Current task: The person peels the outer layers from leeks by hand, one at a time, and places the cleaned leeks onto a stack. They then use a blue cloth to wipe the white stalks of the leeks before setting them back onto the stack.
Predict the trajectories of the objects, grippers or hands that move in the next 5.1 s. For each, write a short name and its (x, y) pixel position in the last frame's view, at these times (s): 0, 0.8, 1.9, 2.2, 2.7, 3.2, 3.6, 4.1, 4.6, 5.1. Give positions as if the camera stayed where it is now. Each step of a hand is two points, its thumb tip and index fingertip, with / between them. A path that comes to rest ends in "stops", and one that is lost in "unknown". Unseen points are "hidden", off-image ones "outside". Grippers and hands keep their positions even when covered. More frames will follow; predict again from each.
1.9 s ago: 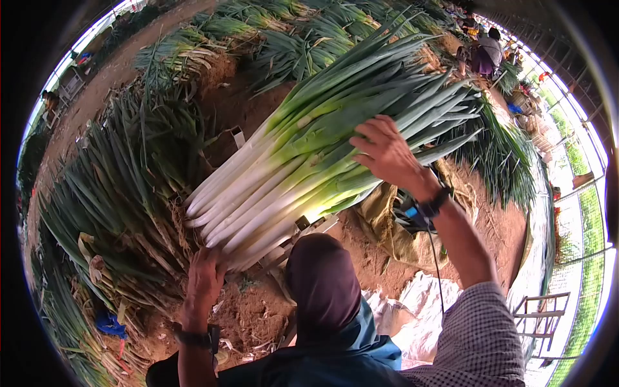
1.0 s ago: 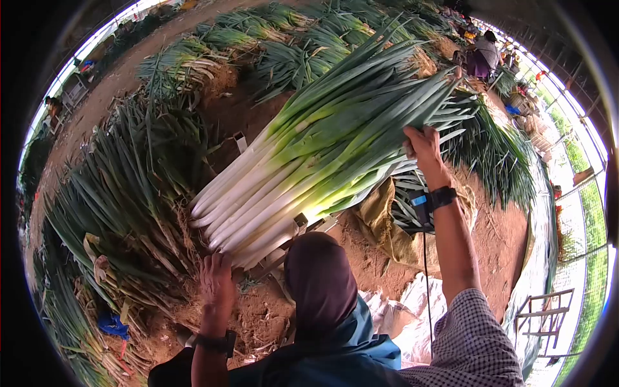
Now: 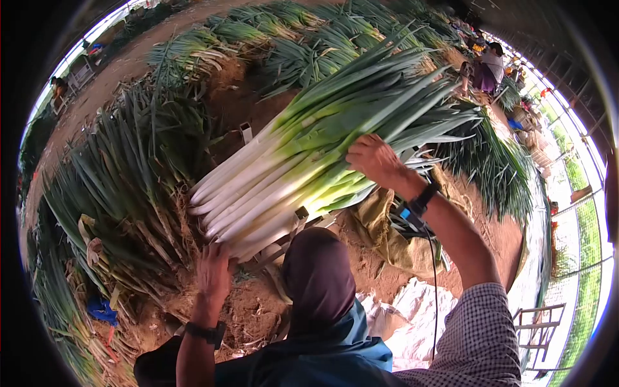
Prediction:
peeled white-stalked leek: (324, 169) (311, 177) (313, 179) (307, 179) (316, 174) (311, 173) (296, 177) stops
left hand: (233, 261)/(228, 249) (226, 259)/(219, 243) (230, 246)/(223, 239) (235, 260)/(233, 247) (232, 249)/(231, 232) (237, 252)/(231, 236) (239, 255)/(230, 236) (197, 263)/(191, 257) (153, 288)/(147, 299) (144, 282)/(144, 283)
right hand: (354, 169)/(357, 164) (353, 168)/(351, 163) (358, 165)/(353, 155) (359, 169)/(357, 166) (358, 173)/(357, 171) (345, 164)/(345, 163) (344, 167)/(339, 164) (148, 195)/(140, 186) (171, 278)/(162, 273) (169, 281)/(160, 278)

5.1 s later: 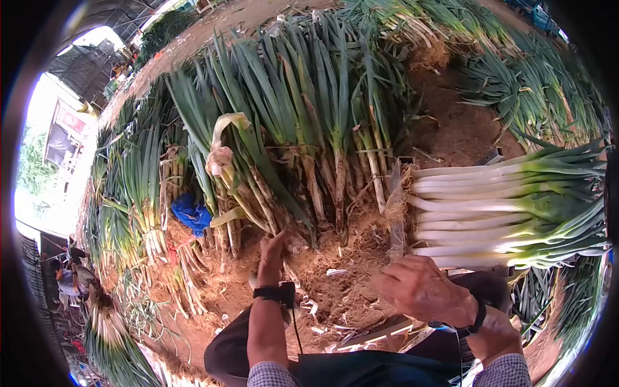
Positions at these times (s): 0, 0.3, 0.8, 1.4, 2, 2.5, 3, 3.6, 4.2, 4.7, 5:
slender leek with bent leaves: (244, 179) (260, 165) (264, 189) (263, 183) (293, 169) (292, 178) (304, 179) (271, 216) (262, 234) (243, 236) (246, 259)
thick leek with long straight leaves: hidden hidden (273, 184) (274, 182) (312, 168) (314, 180) (350, 176) stops
unpeeled leek with wilted outer leaf: (232, 189) (248, 176) (253, 198) (255, 194) (289, 171) (282, 180) (289, 201) stops
left hand: (287, 231)/(284, 230) (317, 212)/(317, 214) (308, 242)/(291, 240) (262, 205)/(267, 203) (317, 207)/(310, 198) (320, 213)/(312, 206) (291, 234)/(300, 235) (281, 284)/(290, 283) (274, 303)/(290, 301) (261, 302)/(281, 298) (265, 321)/(283, 309)
right hand: (389, 289)/(382, 282) (376, 297)/(376, 292) (358, 304)/(361, 304) (299, 234)/(306, 215) (321, 232)/(331, 213) (324, 237)/(331, 225) (314, 267)/(321, 262) (337, 267)/(341, 252) (271, 251)/(277, 245) (291, 297)/(303, 305) (321, 283)/(328, 284)

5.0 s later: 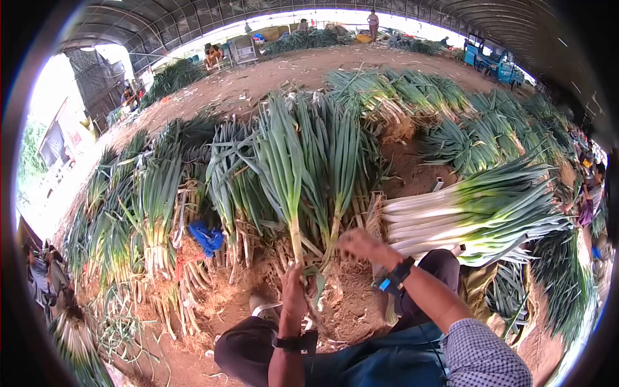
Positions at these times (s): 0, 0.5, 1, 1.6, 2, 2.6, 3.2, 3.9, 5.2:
slender leek with bent leaves: (293, 221) (330, 221) (333, 220) (338, 216) (339, 217) (352, 207) (361, 204) (348, 219) (363, 192)
left hand: (298, 267)/(311, 260) (328, 243)/(332, 245) (328, 235)/(339, 238) (330, 246)/(333, 248) (338, 258)/(339, 256) (346, 241)/(341, 236) (354, 247)/(350, 244) (330, 258)/(333, 262) (351, 266)/(346, 271)
right hand: (334, 245)/(336, 252) (332, 224)/(331, 209) (330, 223)/(327, 214) (328, 227)/(336, 224) (334, 219)/(334, 231) (352, 198)/(344, 202) (348, 202)/(349, 208) (346, 209)/(341, 215) (357, 179)/(354, 191)

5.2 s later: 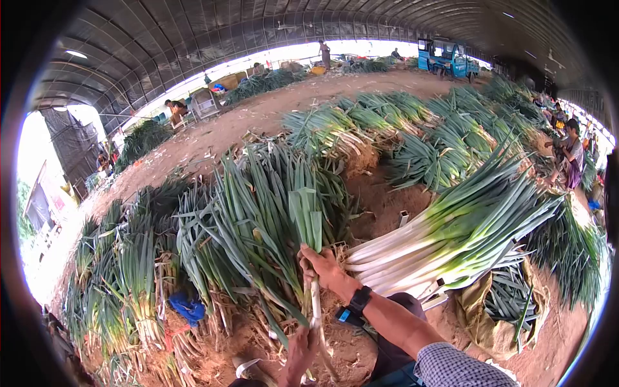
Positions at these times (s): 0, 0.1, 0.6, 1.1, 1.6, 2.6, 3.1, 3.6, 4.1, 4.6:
slender leek with bent leaves: (312, 256) (318, 245) (318, 261) (317, 271) (314, 271) (293, 267) (274, 268) (288, 266) (301, 267) (318, 266)
left hand: (315, 332)/(312, 337) (313, 347)/(311, 348) (300, 310)/(296, 305) (315, 300)/(314, 297) (306, 303)/(302, 299) (297, 329)/(309, 329) (282, 326)/(295, 323) (291, 331)/(301, 330) (303, 331)/(299, 322) (316, 318)/(309, 307)
right hand: (303, 245)/(302, 257) (314, 234)/(311, 247) (314, 239)/(308, 249) (309, 256)/(305, 269) (310, 256)/(304, 269) (298, 293)/(307, 298) (321, 332)/(314, 327) (299, 287)/(296, 293) (311, 273)/(310, 274) (309, 255)/(303, 268)

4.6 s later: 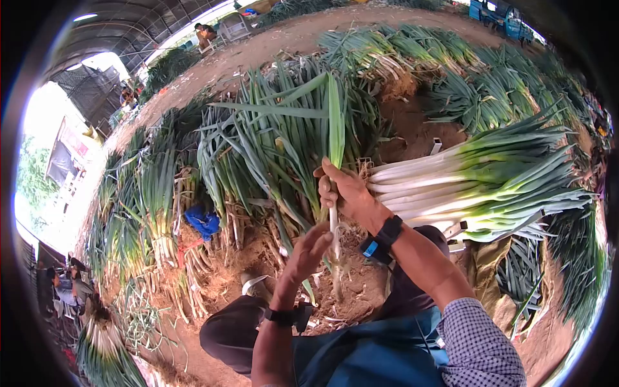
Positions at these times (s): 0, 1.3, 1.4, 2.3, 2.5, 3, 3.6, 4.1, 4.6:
slender leek with bent leaves: (335, 174) (340, 169) (344, 165) (369, 151) (374, 153) (400, 138) (215, 267) hidden outside
left hand: (325, 235)/(320, 222) (333, 229)/(332, 223) (337, 240)/(339, 235) (336, 268)/(335, 266) (326, 293)/(325, 294) (312, 316)/(305, 302) (202, 282)/(210, 282) unknown
right hand: (326, 160)/(319, 175) (336, 158)/(333, 163) (342, 151)/(340, 157) (363, 134)/(360, 147) (372, 133)/(369, 145) (397, 123)/(392, 135) (267, 285)/(263, 277) (319, 246)/(320, 239) (329, 222)/(327, 212)

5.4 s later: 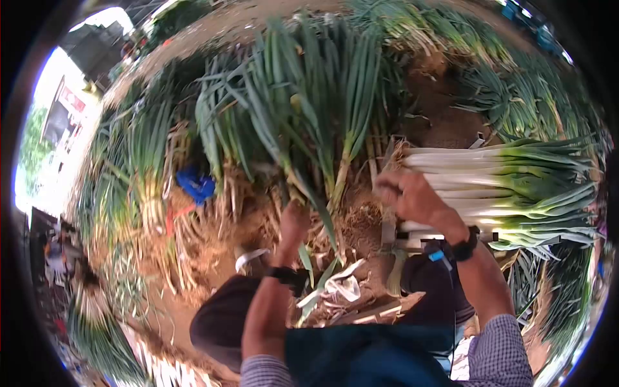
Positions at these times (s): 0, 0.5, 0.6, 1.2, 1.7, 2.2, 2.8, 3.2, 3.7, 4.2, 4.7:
thick leek with long straight leaves: (346, 155) (346, 151) (341, 145) (350, 153) (330, 162) (333, 157) (315, 150) (279, 171) (318, 158) (320, 175) (320, 156)
left hand: (307, 207)/(301, 203) (331, 212)/(326, 209) (329, 203)/(323, 202) (326, 251)/(327, 250) (321, 193)/(319, 189) (311, 178)/(326, 183) (289, 209)/(313, 213) (268, 213)/(297, 217) (312, 225)/(313, 229) (299, 232)/(308, 228) (302, 234)/(302, 226)
right hand: (378, 191)/(379, 181) (380, 211)/(379, 203) (367, 210)/(368, 196) (356, 129)/(335, 142) (337, 145)/(325, 145) (335, 179)/(327, 169) (315, 171)/(314, 162) (327, 243)/(332, 237) (326, 163)/(316, 182) (343, 201)/(325, 190) (326, 223)/(322, 213)

